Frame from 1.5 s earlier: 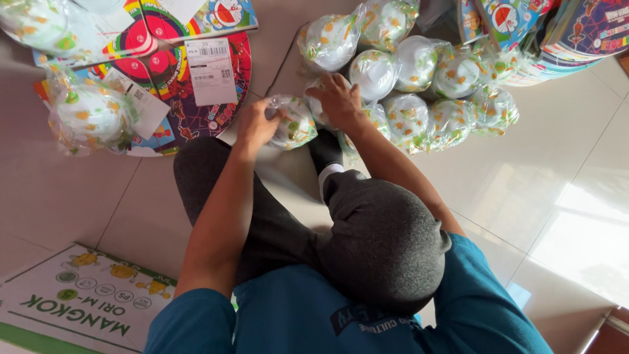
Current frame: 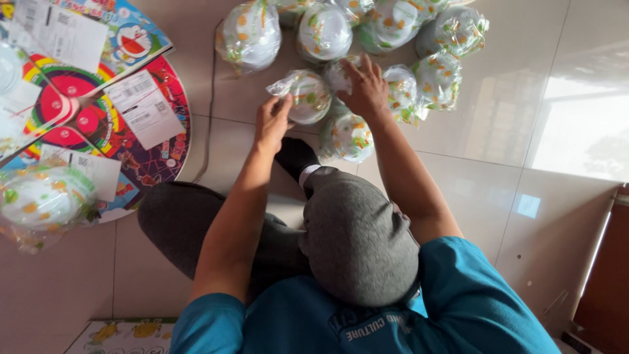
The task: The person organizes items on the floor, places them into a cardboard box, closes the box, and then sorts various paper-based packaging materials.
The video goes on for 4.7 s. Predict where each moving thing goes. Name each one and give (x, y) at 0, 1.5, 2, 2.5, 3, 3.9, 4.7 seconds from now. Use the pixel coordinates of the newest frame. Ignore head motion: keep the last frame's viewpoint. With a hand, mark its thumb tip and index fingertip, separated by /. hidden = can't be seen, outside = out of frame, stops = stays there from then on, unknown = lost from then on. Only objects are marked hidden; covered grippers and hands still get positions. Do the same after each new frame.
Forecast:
bag of white plastic bowls: (305, 96) (341, 78) (343, 75) (338, 74) (354, 76) (388, 76) (465, 100)
bag of white plastic bowls: (344, 77) (382, 72) stops
bag of white plastic bowls: (352, 6) (352, 6) (352, 6) (352, 6) (352, 6) (352, 6) outside
bag of white plastic bowls: (388, 25) (388, 25) (388, 25) (388, 25) (407, 10) (483, 25) (483, 25)
bag of white plastic bowls: (349, 136) (349, 136) (504, 50) (486, 57) (530, 41) stops
bag of white plastic bowls: (399, 90) (440, 41) (446, 32) (466, 22) (494, 8) stops
bag of white plastic bowls: (437, 81) (484, 70) (485, 63) (511, 51) (529, 42) stops
bag of white plastic bowls: (425, 5) (425, 5) (425, 5) (425, 5) (425, 5) outside outside
left hand: (290, 96)/(292, 96) (328, 98)/(308, 87) (331, 95)/(311, 82) (330, 96)/(310, 84) (348, 95)/(330, 78) (376, 81)/(361, 75) (361, 51)/(331, 28)
right hand: (340, 98)/(342, 59) (421, 91)/(447, 59) (413, 97)/(440, 62) (434, 59)/(454, 25) (369, 78)/(376, 19) outside outside

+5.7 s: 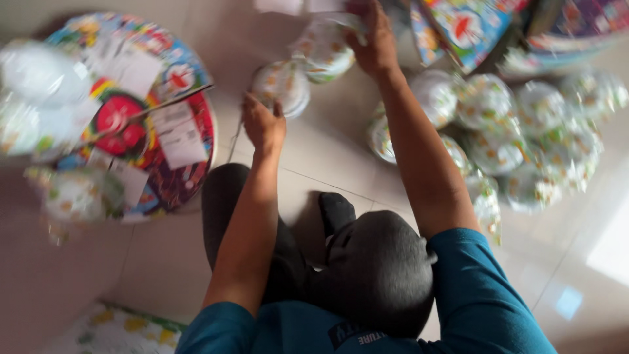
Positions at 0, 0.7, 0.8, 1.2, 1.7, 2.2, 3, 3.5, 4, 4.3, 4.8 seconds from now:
bag of white plastic bowls: (281, 88) (159, 212) (94, 292) outside outside outside outside outside outside outside outside
bag of white plastic bowls: (324, 49) (201, 187) (142, 244) outside outside outside outside outside outside outside outside
white and green Mangkok cardboard box: (118, 332) (118, 332) (118, 332) (118, 332) outside outside outside outside outside outside outside
left hand: (278, 99)/(251, 89) (157, 219)/(155, 227) (103, 302)/(97, 309) outside outside outside outside outside outside outside outside
right hand: (347, 34)/(366, 3) (186, 165)/(134, 156) (129, 219)/(92, 231) outside outside outside outside outside outside outside outside

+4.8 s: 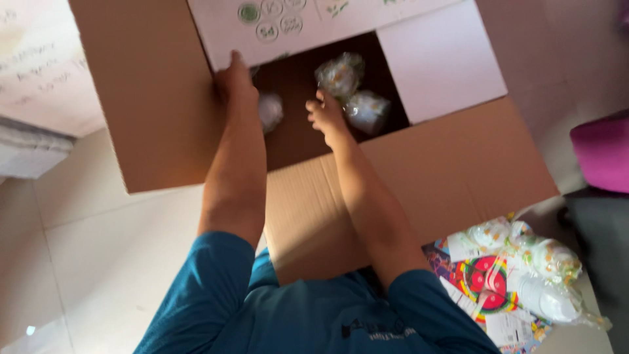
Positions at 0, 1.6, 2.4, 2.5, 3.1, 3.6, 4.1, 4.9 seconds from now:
white and green Mangkok cardboard box: (334, 88) (343, 81) (348, 74) (348, 73) (340, 59) (338, 65) (335, 55) (299, 81)
left hand: (231, 53)/(229, 64) (239, 5)/(225, 4) (182, 8)/(228, 33) outside/(201, 8) (277, 77)/(248, 50) (261, 83)/(233, 56) (284, 79)/(252, 50) (230, 100)/(184, 90)
right hand: (309, 103)/(318, 93) (394, 161)/(421, 153) (396, 122)/(428, 95) (362, 96)/(388, 67) (454, 82)/(510, 70) (450, 98)/(483, 82) (435, 80)/(482, 58) (430, 97)/(458, 91)

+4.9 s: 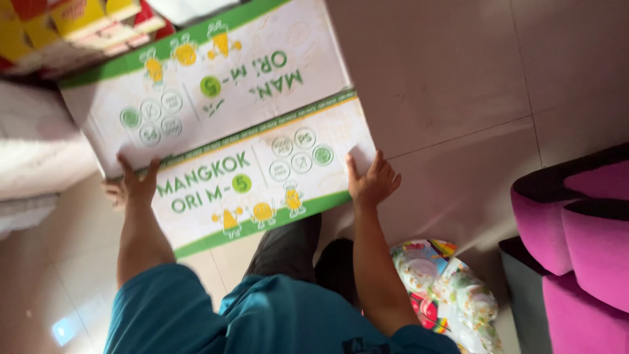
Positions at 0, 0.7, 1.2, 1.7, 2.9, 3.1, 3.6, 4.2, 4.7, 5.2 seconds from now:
white and green Mangkok cardboard box: (226, 133) (245, 124) (216, 161) (238, 130) (59, 265) stops
left hand: (158, 159)/(116, 152) (168, 147)/(129, 147) (352, 141)/(302, 138) (365, 137)/(335, 141) (305, 166)/(274, 151) (268, 227)/(245, 202) outside/(300, 344) outside outside outside
right hand: (349, 155)/(379, 149) (360, 145)/(384, 137) (379, 156)/(363, 136) (361, 86)/(354, 65) (303, 168)/(301, 133) (263, 244)/(272, 209) outside outside outside outside

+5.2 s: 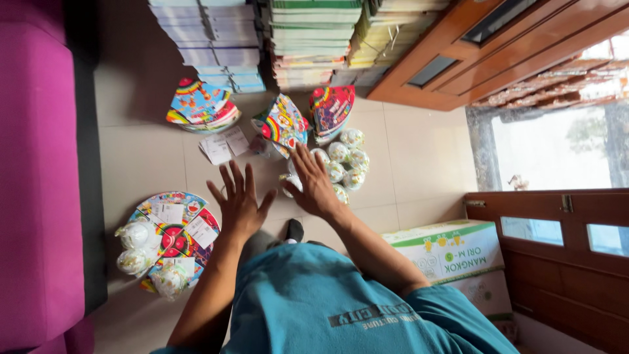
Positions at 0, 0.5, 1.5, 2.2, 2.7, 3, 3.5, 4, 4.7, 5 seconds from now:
wooden door with glass panes: (491, 54) (491, 54) (491, 54) outside (611, 3) (606, 37) (550, 88) stops
left hand: (274, 193)/(246, 164) (299, 119)/(281, 87) (416, 12)/outside (453, 25)/(434, 4) (430, 61)/(420, 38) (422, 77)/(410, 53) (424, 46)/(411, 19) outside outside outside
right hand: (283, 182)/(293, 148) (303, 102)/(314, 76) outside (432, 9)/outside (428, 42)/(428, 12) (434, 68)/(429, 43) (456, 46)/(448, 21) outside outside outside

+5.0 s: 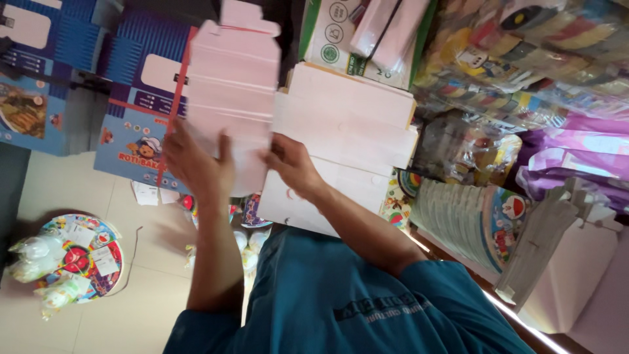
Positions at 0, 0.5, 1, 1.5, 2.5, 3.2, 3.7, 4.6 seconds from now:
flat white die-cut carton: (231, 98) (203, 105) stops
strapped bundle of pale pink cartons: (388, 28) (388, 28) (400, 3) outside (529, 16) hidden hidden hidden
left hand: (231, 134)/(179, 118) (345, 84)/(344, 60) (367, 46)/(348, 51) (389, 21)/(385, 29) (504, 66)/outside (373, 104)/(358, 75) (359, 104)/(344, 76) (356, 104)/(341, 74)
right hand: (266, 153)/(264, 140) (356, 69)/(375, 57) (365, 65)/(379, 54) (431, 64)/(428, 62) (517, 118)/(529, 106) (498, 33)/(496, 36) (385, 47)/(398, 55) (398, 31)/(401, 36)

